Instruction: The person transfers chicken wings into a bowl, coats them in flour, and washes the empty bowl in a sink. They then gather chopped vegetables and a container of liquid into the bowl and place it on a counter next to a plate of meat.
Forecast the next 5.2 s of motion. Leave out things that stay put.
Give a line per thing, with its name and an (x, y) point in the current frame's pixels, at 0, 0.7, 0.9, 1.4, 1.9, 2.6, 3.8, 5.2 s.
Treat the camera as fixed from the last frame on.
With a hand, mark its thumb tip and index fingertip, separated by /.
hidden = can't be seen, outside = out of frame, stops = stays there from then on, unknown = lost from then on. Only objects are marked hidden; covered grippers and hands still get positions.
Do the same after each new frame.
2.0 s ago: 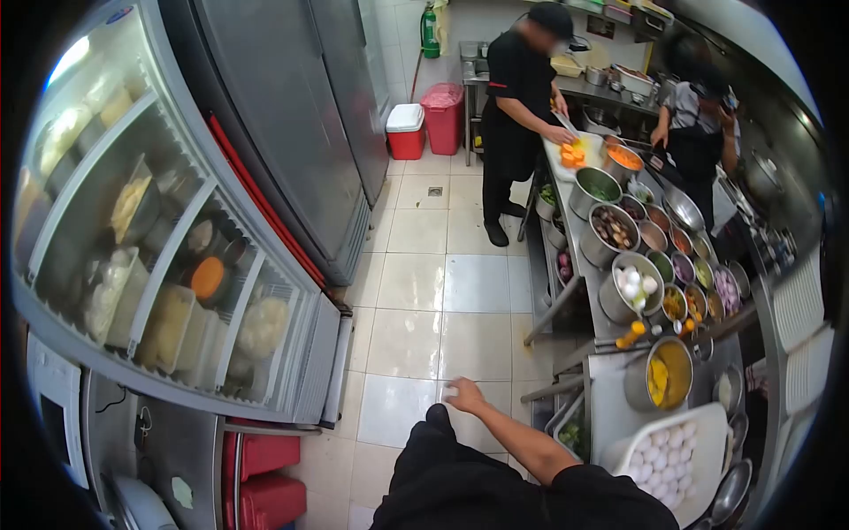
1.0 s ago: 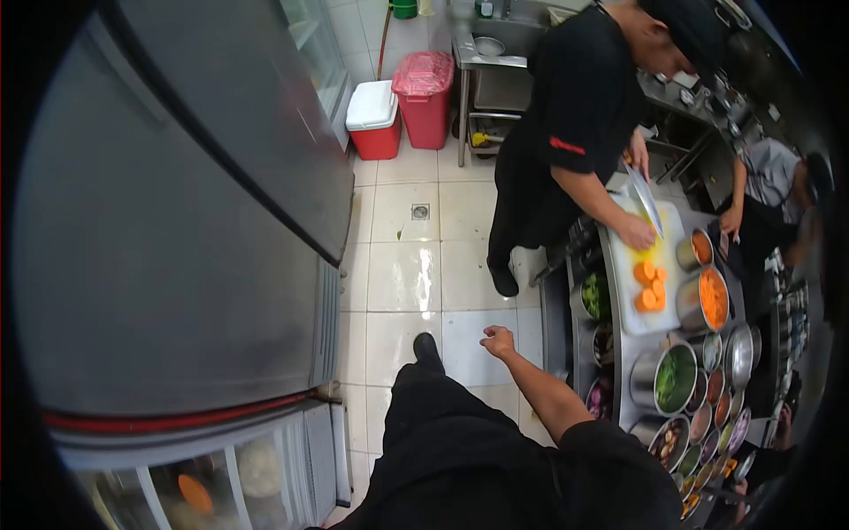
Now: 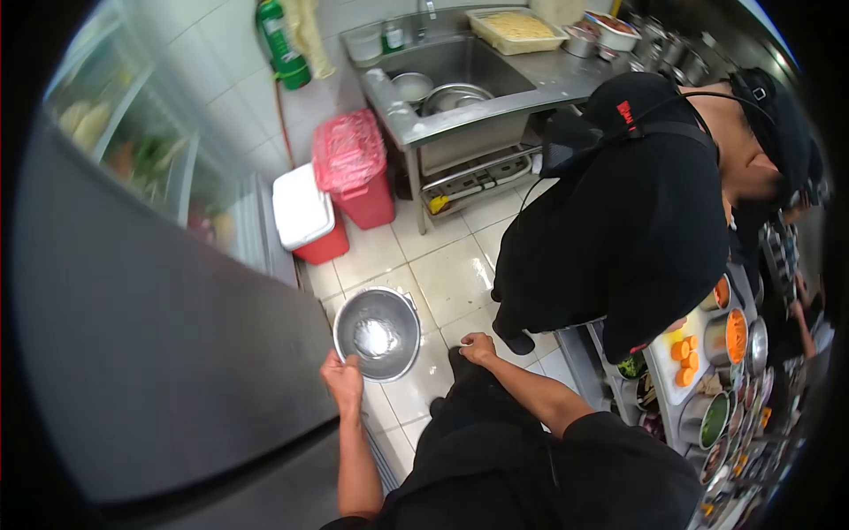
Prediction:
steel mixing bowl: (377, 334) (331, 213) (338, 154) (446, 67) (487, 51) (536, 68) (569, 55) (567, 52)
left hand: (352, 355)/(352, 353) (317, 232)/(313, 220) (321, 167)/(319, 158) (424, 68)/(427, 61) (475, 52)/(474, 48) (528, 67)/(526, 64) (565, 58)/(561, 54) (565, 57)/(563, 55)
right hand: (457, 345)/(459, 336) (439, 197)/(443, 195) (465, 171)/(471, 171) (529, 166)/(536, 171) (563, 143)/(568, 144) (575, 41)/(576, 35) (588, 36)/(587, 35) (568, 33)/(561, 34)

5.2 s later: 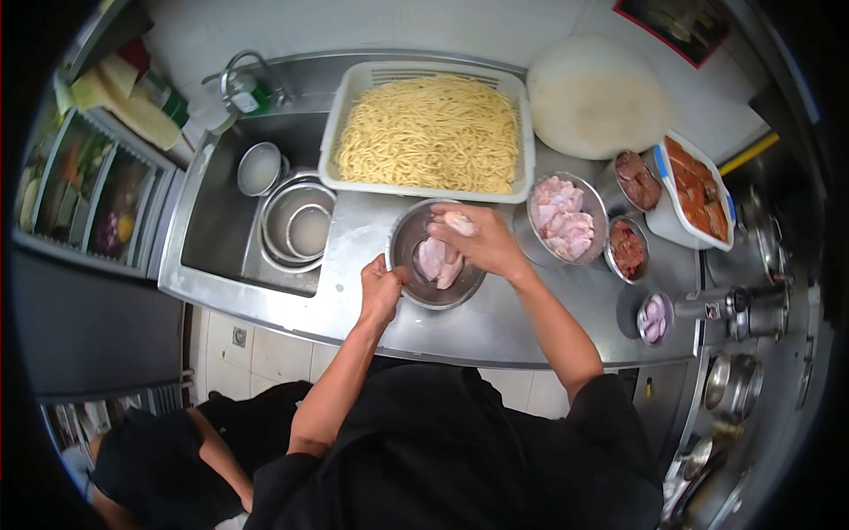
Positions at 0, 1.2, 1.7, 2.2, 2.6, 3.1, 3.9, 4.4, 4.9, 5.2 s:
steel mixing bowl: (436, 256) (449, 259) (451, 264) (449, 260) (453, 263) (447, 263) (440, 259) (411, 260) (289, 233) (189, 218)
raw chicken wing: hidden (577, 195) (560, 200) (574, 197) (449, 239) (449, 239) (449, 239) hidden hidden hidden
raw chicken wing: hidden hidden hidden hidden hidden (566, 241) (572, 230) (433, 246) hidden hidden
left hand: (408, 270)/(409, 263) (413, 275)/(418, 261) (415, 278)/(420, 265) (413, 277)/(418, 264) (417, 279)/(422, 264) (412, 279)/(416, 263) (406, 277)/(407, 263) (374, 278)/(375, 266) (261, 258)/(260, 245) (178, 244)/(176, 230)
right hand: (434, 231)/(437, 213) (581, 196)/(581, 192) (553, 194)/(567, 190) (577, 195)/(582, 192) (537, 231)/(532, 207) (559, 252)/(554, 242) (568, 234)/(563, 224) (422, 243)/(413, 214) (280, 198)/(280, 171) (255, 211)/(264, 191)

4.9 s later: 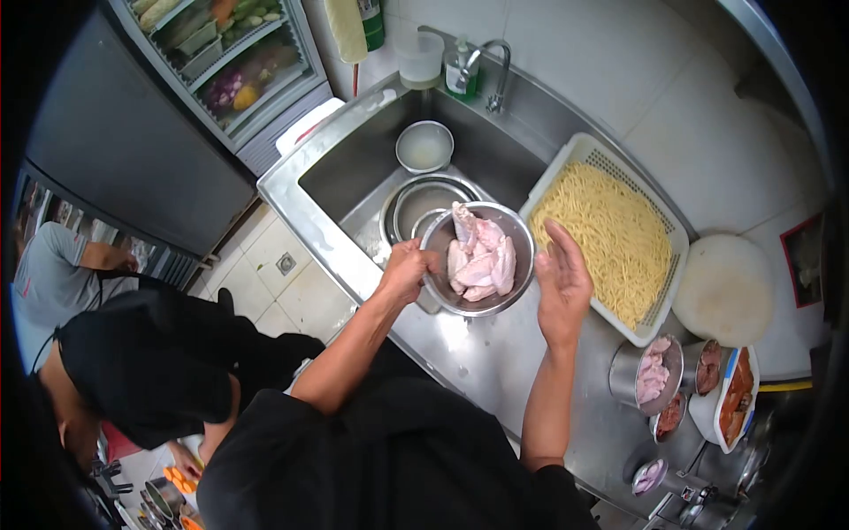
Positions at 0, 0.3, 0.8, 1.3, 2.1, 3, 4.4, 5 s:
steel mixing bowl: (476, 258) (366, 158) (257, 132) (176, 175) (133, 248) (143, 265) (135, 261) (157, 266)
left hand: (431, 260)/(437, 246) (333, 173)/(339, 156) (238, 152)/(236, 146) (170, 191)/(165, 196) (134, 264)/(132, 265) (145, 281)/(142, 282) (140, 272)/(138, 277) (163, 280)/(161, 283)
right hand: (540, 253)/(551, 226) (472, 223)/(488, 209) (392, 158)/(407, 146) (232, 138)/(241, 128) (143, 192)/(144, 193) (137, 237)/(139, 239) (95, 245)/(96, 250) (138, 240)/(137, 244)

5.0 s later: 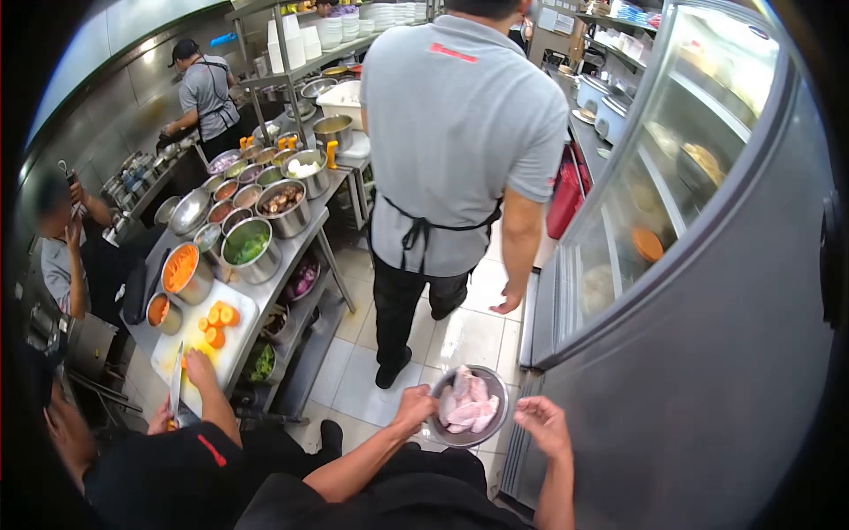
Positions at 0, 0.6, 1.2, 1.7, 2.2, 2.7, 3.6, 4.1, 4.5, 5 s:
steel mixing bowl: (467, 405) (382, 372) (387, 316) (411, 191) (528, 90) (497, 48) (511, 1) outside outside outside
left hand: (435, 404)/(429, 401) (353, 375)/(353, 369) (370, 308)/(370, 304) (391, 198)/(391, 192) (505, 90)/(503, 86) (485, 50)/(485, 54) (509, 3)/(508, 5) outside/(511, 1) (518, 1)/(519, 3) (519, 2)/(520, 4)
right hand: (516, 412)/(520, 400) (371, 375)/(366, 360) (388, 327)/(389, 307) (438, 144)/(444, 141) (547, 93)/(547, 95) (514, 44)/(513, 46) (516, 21)/(515, 15) (518, 16)/(517, 13) outside (524, 4)/outside

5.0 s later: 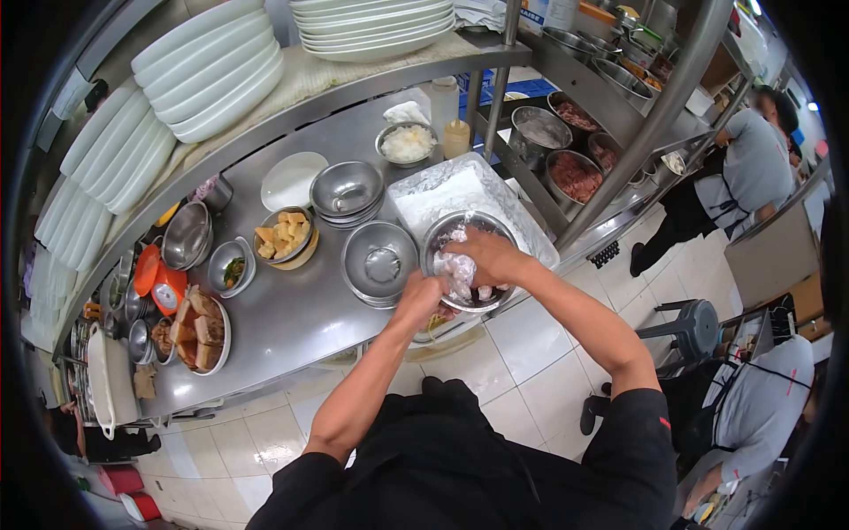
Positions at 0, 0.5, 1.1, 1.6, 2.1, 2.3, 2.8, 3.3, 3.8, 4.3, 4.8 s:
steel mixing bowl: (470, 261) (464, 256) (479, 255) (467, 258) (456, 241) (463, 241) (474, 251) (477, 247) (468, 246) (229, 367) (147, 453)
left hand: (446, 282)/(453, 284) (447, 277)/(454, 280) (466, 278)/(471, 273) (451, 283)/(455, 278) (442, 268)/(446, 265) (449, 267)/(452, 262) (464, 276)/(466, 264) (469, 270)/(471, 252) (459, 274)/(466, 261) (260, 387)/(261, 363) (173, 467)/(177, 457)
right hand: (476, 275)/(446, 244) (473, 280)/(459, 223) (488, 240)/(486, 218) (516, 240)/(515, 229) (513, 218)/(518, 205) (483, 239)/(479, 217) (478, 256)/(470, 220) (466, 253)/(478, 214) (473, 253)/(465, 215) (260, 363)/(237, 334) (146, 423)/(143, 410)

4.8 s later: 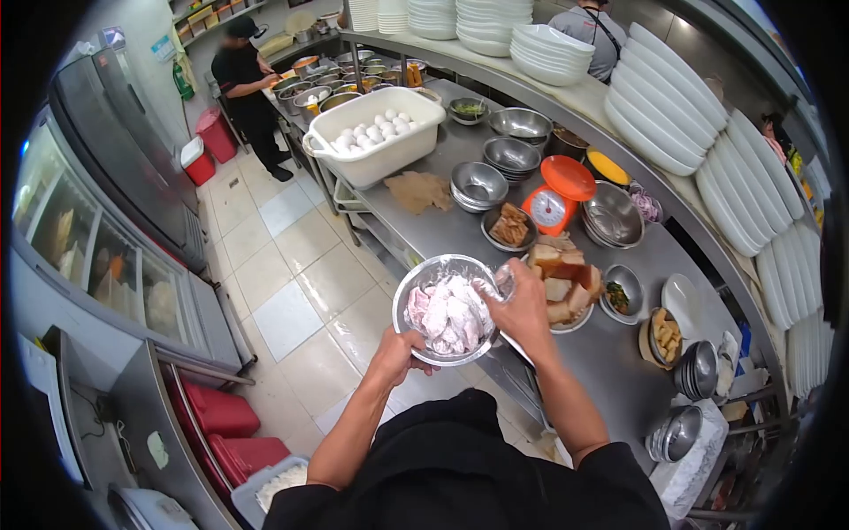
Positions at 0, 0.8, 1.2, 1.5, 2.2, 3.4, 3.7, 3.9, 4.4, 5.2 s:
steel mixing bowl: (448, 310) (458, 95) (431, 75) (421, 87) (412, 90) (412, 90) (412, 90) hidden hidden hidden
steel bowl with yellow residue: hidden hidden (413, 69) (413, 69) (412, 72) (263, 64) (224, 76) (200, 87) (183, 94) (166, 130)
left hand: (423, 337)/(435, 333) (333, 120)/(343, 126) (263, 219)/(268, 229) (281, 297)/(284, 305) (291, 344)/(294, 352) (241, 180)/(244, 182) (226, 235)/(229, 237) (214, 276)/(216, 282) (186, 150)/(193, 154) (163, 132)/(163, 133)
right hand: (484, 287)/(503, 279) (498, 109)/(504, 109) (461, 83)/(465, 89) (444, 88)/(447, 97) (447, 86)/(441, 83) (305, 94)/(298, 86) (247, 95)/(241, 92) (221, 99)/(215, 97) (201, 103)/(195, 102) (162, 103)/(160, 102)

